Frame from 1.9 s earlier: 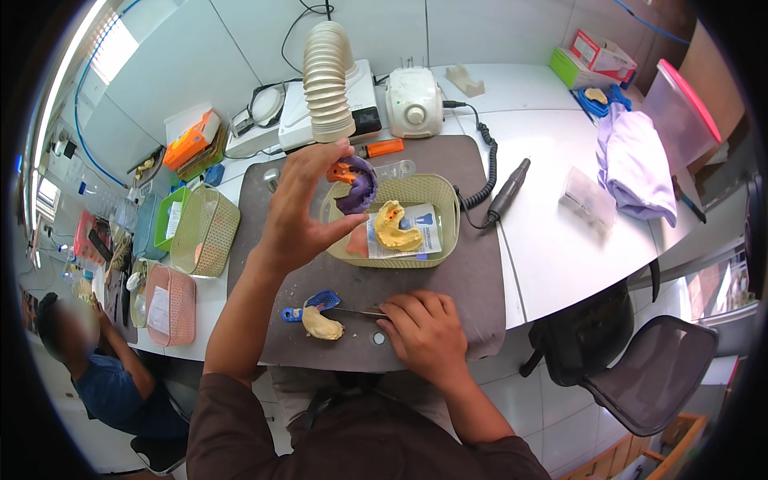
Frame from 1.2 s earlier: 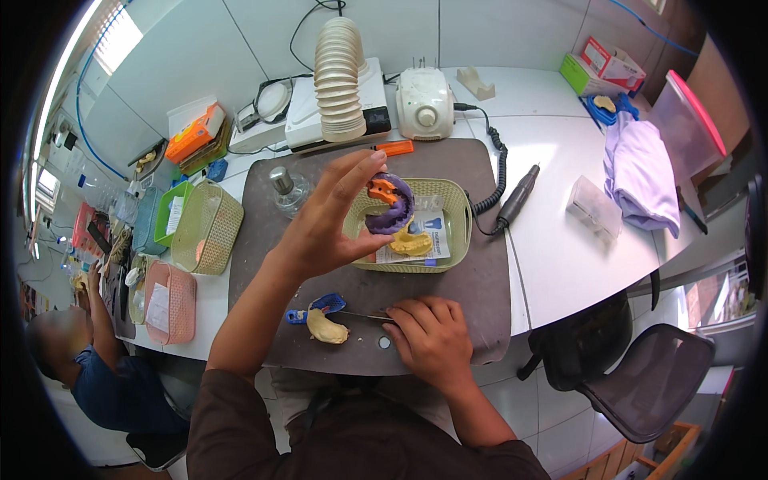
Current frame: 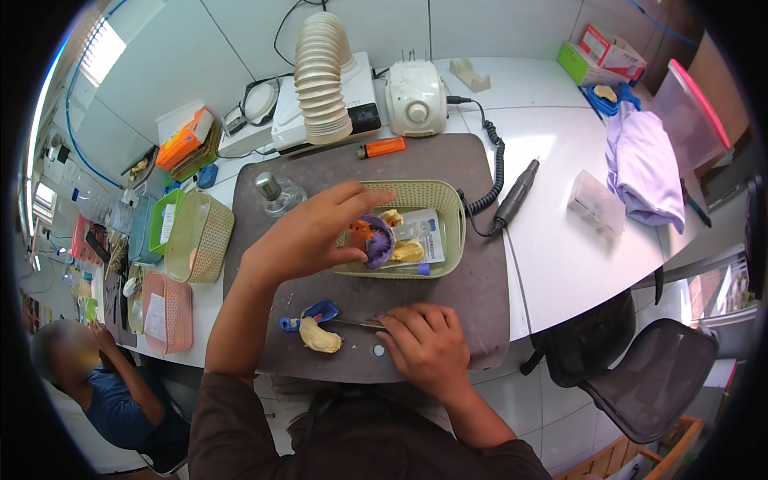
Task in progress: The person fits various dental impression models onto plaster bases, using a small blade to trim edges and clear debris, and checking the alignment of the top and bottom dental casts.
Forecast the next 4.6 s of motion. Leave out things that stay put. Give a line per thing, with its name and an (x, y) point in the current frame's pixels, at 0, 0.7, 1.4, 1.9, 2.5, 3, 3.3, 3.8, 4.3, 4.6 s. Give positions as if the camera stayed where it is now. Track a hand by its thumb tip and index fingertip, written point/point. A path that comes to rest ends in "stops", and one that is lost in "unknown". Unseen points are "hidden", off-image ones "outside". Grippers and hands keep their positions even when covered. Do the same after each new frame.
purple dental impression in orange tray: (373, 240) (374, 243) (377, 256) (382, 252) (383, 245) stops
yellow plaster cast on blue impression tray: (316, 329) (316, 329) (316, 329) (316, 329) (316, 329) (322, 331) (333, 330) (293, 298) (244, 316) (240, 323)
small knife with dark handle: (373, 325) (373, 328) (373, 328) (374, 328) (375, 328) (383, 323) (393, 320) (407, 302) (297, 332) (279, 332)
left hand: (360, 262)/(393, 197) (362, 260)/(396, 205) (360, 270)/(393, 234) (370, 264)/(398, 223) (371, 263)/(391, 213) (326, 374)/(308, 312) (352, 361)/(319, 304) (306, 318)/(274, 270) (268, 324)/(240, 300) (263, 327)/(244, 315)

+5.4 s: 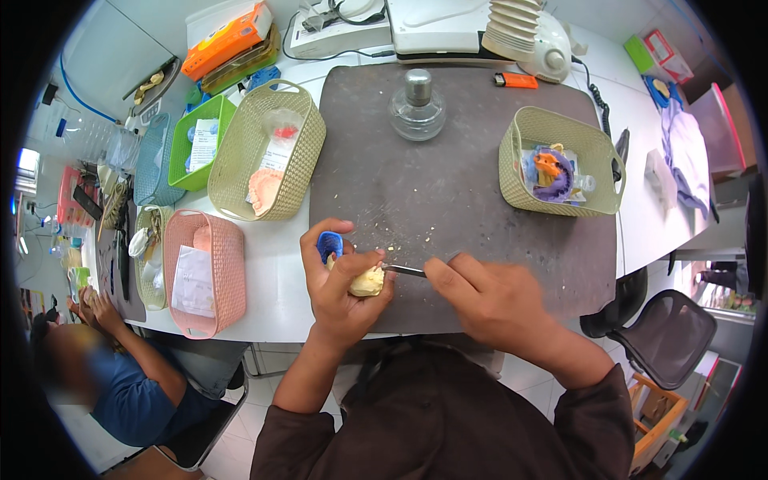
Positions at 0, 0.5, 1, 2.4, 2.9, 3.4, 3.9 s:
yellow plaster cast on blue impression tray: (358, 272) (357, 276) (345, 262) (360, 270) stops
small knife with dark handle: (422, 274) (427, 278) (419, 265) (423, 280) (413, 274) stops
left hand: (388, 272)/(381, 255) (385, 277)/(378, 263) (387, 269)/(364, 252) (400, 275)/(382, 251) stops
right hand: (452, 289)/(434, 272) (435, 282)/(423, 269) (431, 272)/(425, 256) (430, 292)/(435, 286) (417, 286)/(432, 283) (415, 281)/(434, 284) (410, 275)/(425, 289)

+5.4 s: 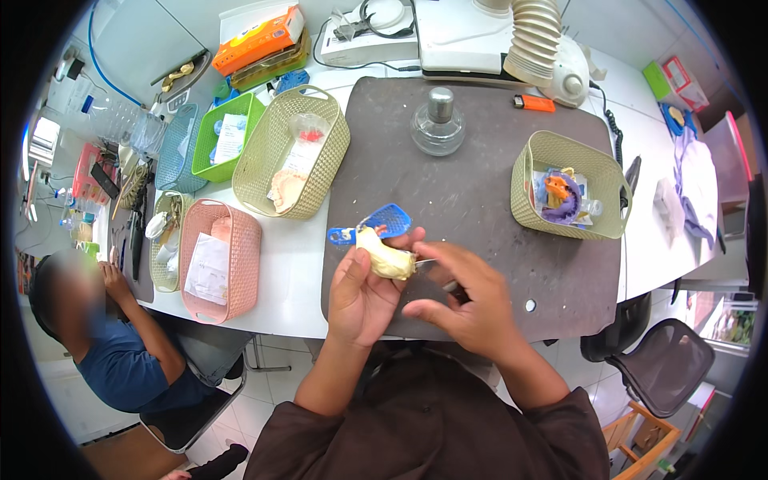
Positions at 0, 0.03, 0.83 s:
small knife with dark handle: (442, 274) (466, 283) (427, 265)
left hand: (352, 253)/(378, 230) (346, 252)/(372, 231) (385, 246)/(378, 204)
right hand: (411, 303)/(425, 250) (414, 301)/(428, 248) (446, 284)/(435, 258)

